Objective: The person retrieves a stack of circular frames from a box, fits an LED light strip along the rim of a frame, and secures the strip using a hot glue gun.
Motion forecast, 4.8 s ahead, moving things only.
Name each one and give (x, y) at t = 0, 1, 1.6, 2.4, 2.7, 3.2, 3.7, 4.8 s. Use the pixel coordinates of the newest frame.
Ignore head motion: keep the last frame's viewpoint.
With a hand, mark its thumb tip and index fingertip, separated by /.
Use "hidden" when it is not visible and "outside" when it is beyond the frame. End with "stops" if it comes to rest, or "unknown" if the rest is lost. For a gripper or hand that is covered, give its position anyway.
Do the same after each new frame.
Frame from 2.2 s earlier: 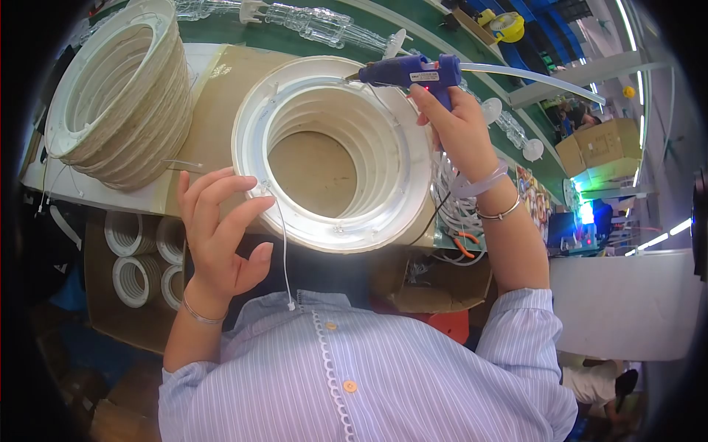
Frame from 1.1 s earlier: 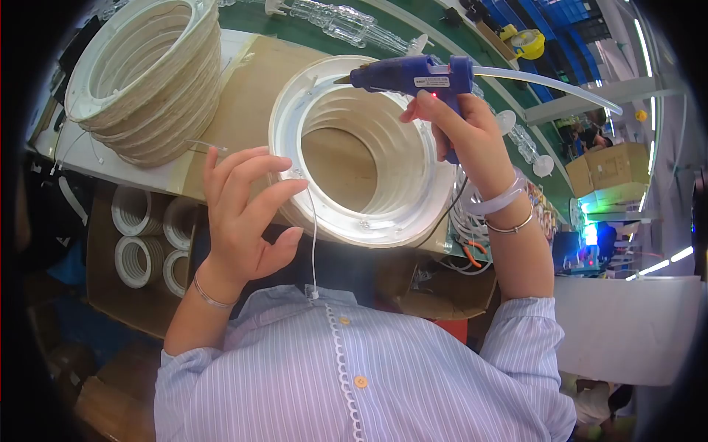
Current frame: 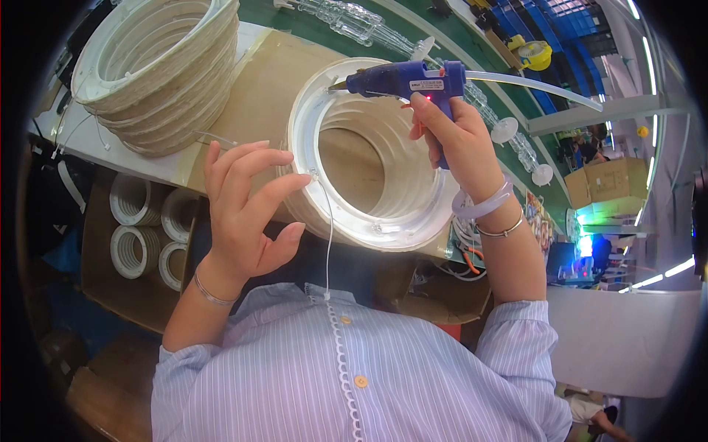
blue hot glue gun: (415, 83) (430, 93) (413, 157) (416, 155) (418, 154) (419, 154) (421, 152) (418, 188)
right hand: (418, 100)/(415, 117) (430, 116)/(424, 123) (421, 182)/(409, 170) (424, 178)/(416, 166) (426, 177)/(419, 168) (426, 177)/(419, 165) (432, 176)/(420, 159) (420, 218)/(418, 190)

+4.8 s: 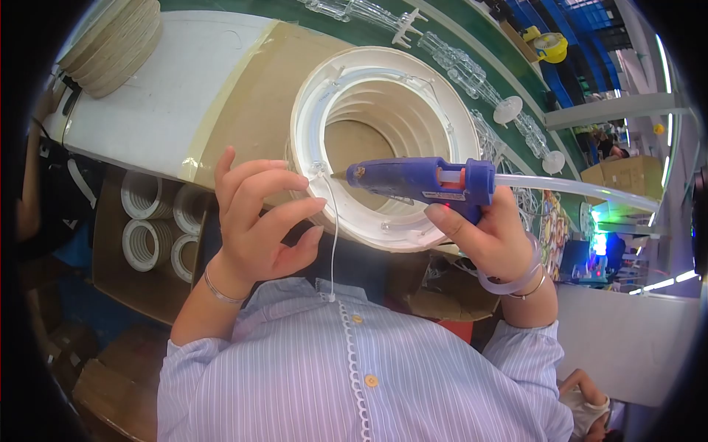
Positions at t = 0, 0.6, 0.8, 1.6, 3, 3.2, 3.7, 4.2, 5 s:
blue hot glue gun: (429, 182) (468, 187) (513, 157) (541, 159) (537, 213) (524, 227) (522, 250) (527, 252) (528, 233)
white circular frame with LED strip and lead: (385, 149) (385, 149) (385, 149) (385, 149) (385, 149) (385, 149) (395, 141) (288, 24) (202, 66)
left hand: (313, 223)/(317, 205) (315, 225)/(315, 201) (310, 224)/(310, 200) (375, 73)/(392, 59) (371, 75)/(390, 57) (297, 90)/(298, 61) (298, 132)/(304, 114) (136, 68)/(160, 69) (152, 102)/(161, 100)
right hand: (431, 215)/(430, 185) (473, 214)/(461, 186) (508, 182)/(493, 165) (533, 178)/(518, 165) (525, 227)/(514, 213) (509, 242)/(502, 226) (508, 261)/(501, 249) (516, 259)/(506, 248) (520, 243)/(515, 232)

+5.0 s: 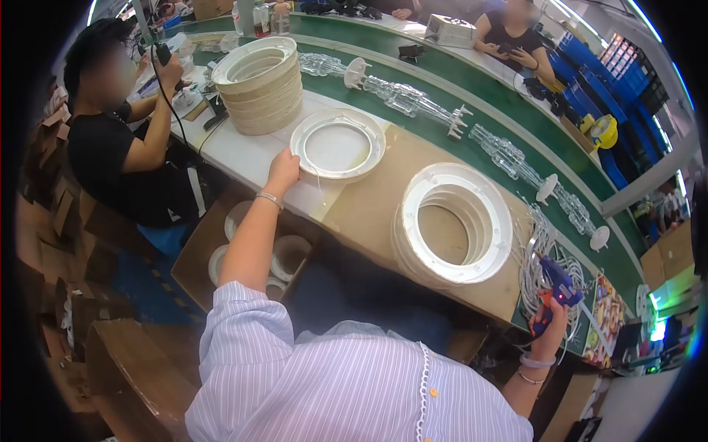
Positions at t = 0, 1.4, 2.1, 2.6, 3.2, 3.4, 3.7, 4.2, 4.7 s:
blue hot glue gun: (559, 285) (507, 257) (509, 264) stops
flexible white LED strip: hidden hidden hidden (561, 272) (645, 259) (644, 259) (647, 251) (666, 264) (642, 247)
left hand: (294, 157)/(300, 158) (449, 379)/(440, 429) (490, 317)/(462, 395) (389, 247)/(389, 280) (364, 241)/(370, 273) (359, 243)/(367, 275) (351, 241)/(364, 274) (322, 233)/(349, 272) (463, 252)/(491, 229)
right hand: (555, 298)/(552, 291) (500, 269)/(513, 256) (546, 272)/(552, 265) (554, 271)/(557, 272) (651, 254)/(647, 253) (652, 255)/(647, 256) (655, 248)/(653, 250) unknown

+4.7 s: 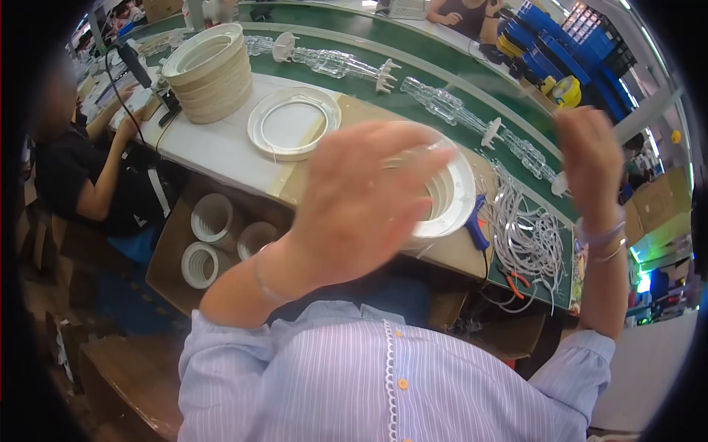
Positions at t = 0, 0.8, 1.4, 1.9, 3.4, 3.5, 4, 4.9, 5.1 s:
flexible white LED strip: (617, 191) (454, 123) (455, 119) (463, 120) (512, 156) (516, 158) (472, 174) (446, 160) (447, 159)
left hand: (414, 192)/(439, 160) (360, 96)/(368, 105) (358, 86)/(360, 94) (399, 91)/(400, 79) (472, 221)/(467, 212) (472, 220)/(465, 212) (412, 217)/(424, 202) (409, 224)/(409, 224) (412, 227)/(418, 219)
right hand: (570, 132)/(567, 121) (499, 204)/(500, 189) (499, 172)/(494, 156) (478, 185)/(474, 165) (513, 132)/(505, 132) (515, 130)/(508, 130) (471, 163)/(469, 160) (454, 170)/(458, 170) (456, 168)/(458, 167)

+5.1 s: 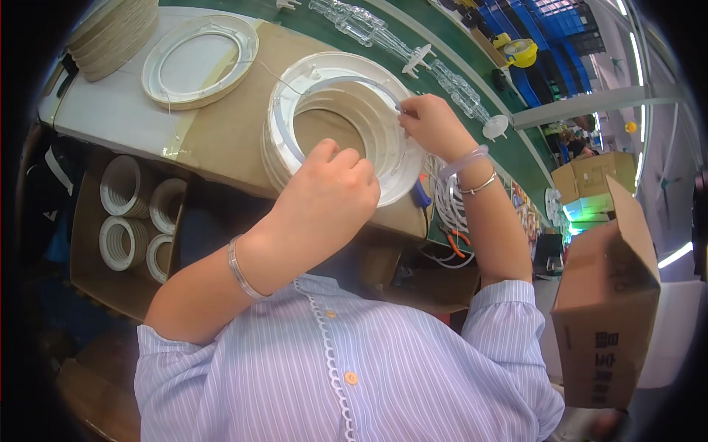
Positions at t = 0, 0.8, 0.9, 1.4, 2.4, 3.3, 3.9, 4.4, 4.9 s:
flexible white LED strip: (398, 106) (397, 106) (399, 101) (394, 96) (387, 95) (388, 97) (388, 92) (347, 74) (381, 89)
left hand: (351, 197)/(359, 185) (350, 194)/(351, 193) (352, 194)/(350, 195) (344, 192)/(359, 183) (357, 199)/(369, 195) (356, 193)/(362, 189) (343, 189)/(353, 181) (310, 169)/(292, 145) (312, 168)/(292, 149)
right hand: (405, 115)/(406, 114) (403, 118)/(403, 117) (405, 114)/(402, 103) (403, 118)/(396, 104) (404, 116)/(398, 108) (404, 117)/(400, 113) (405, 113)/(399, 108) (370, 95)/(347, 70) (430, 98)/(420, 68)

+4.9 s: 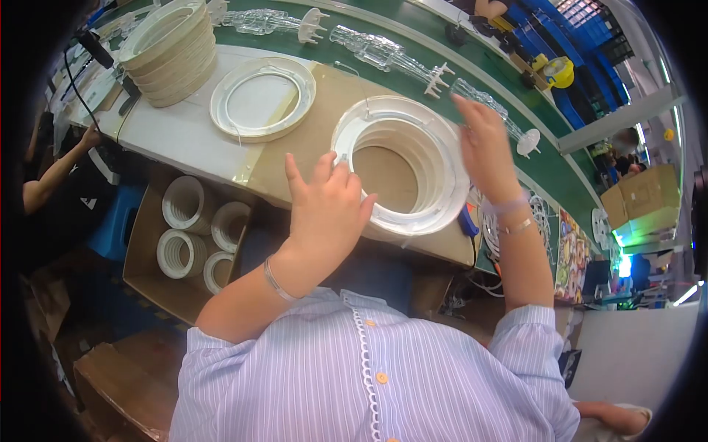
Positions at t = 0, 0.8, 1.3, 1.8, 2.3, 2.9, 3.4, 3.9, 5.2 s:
blue hot glue gun: (467, 221) (493, 199) (540, 210) (498, 219) (496, 223) (499, 221) (507, 217) (509, 179) (509, 173)
left hand: (368, 199)/(351, 182) (366, 198)/(354, 181) (387, 234)/(382, 215) (385, 235)/(379, 220) (383, 233)/(378, 221) (381, 233)/(379, 220) (381, 233)/(380, 219) (381, 234)/(380, 215) (385, 240)/(385, 218)
right hand: (468, 135)/(456, 107) (488, 217)/(496, 199) (535, 228)/(527, 208) (503, 233)/(489, 232) (499, 237)/(489, 239) (501, 235)/(497, 243) (507, 230)/(502, 226) (506, 189)/(500, 198) (510, 183)/(503, 193)

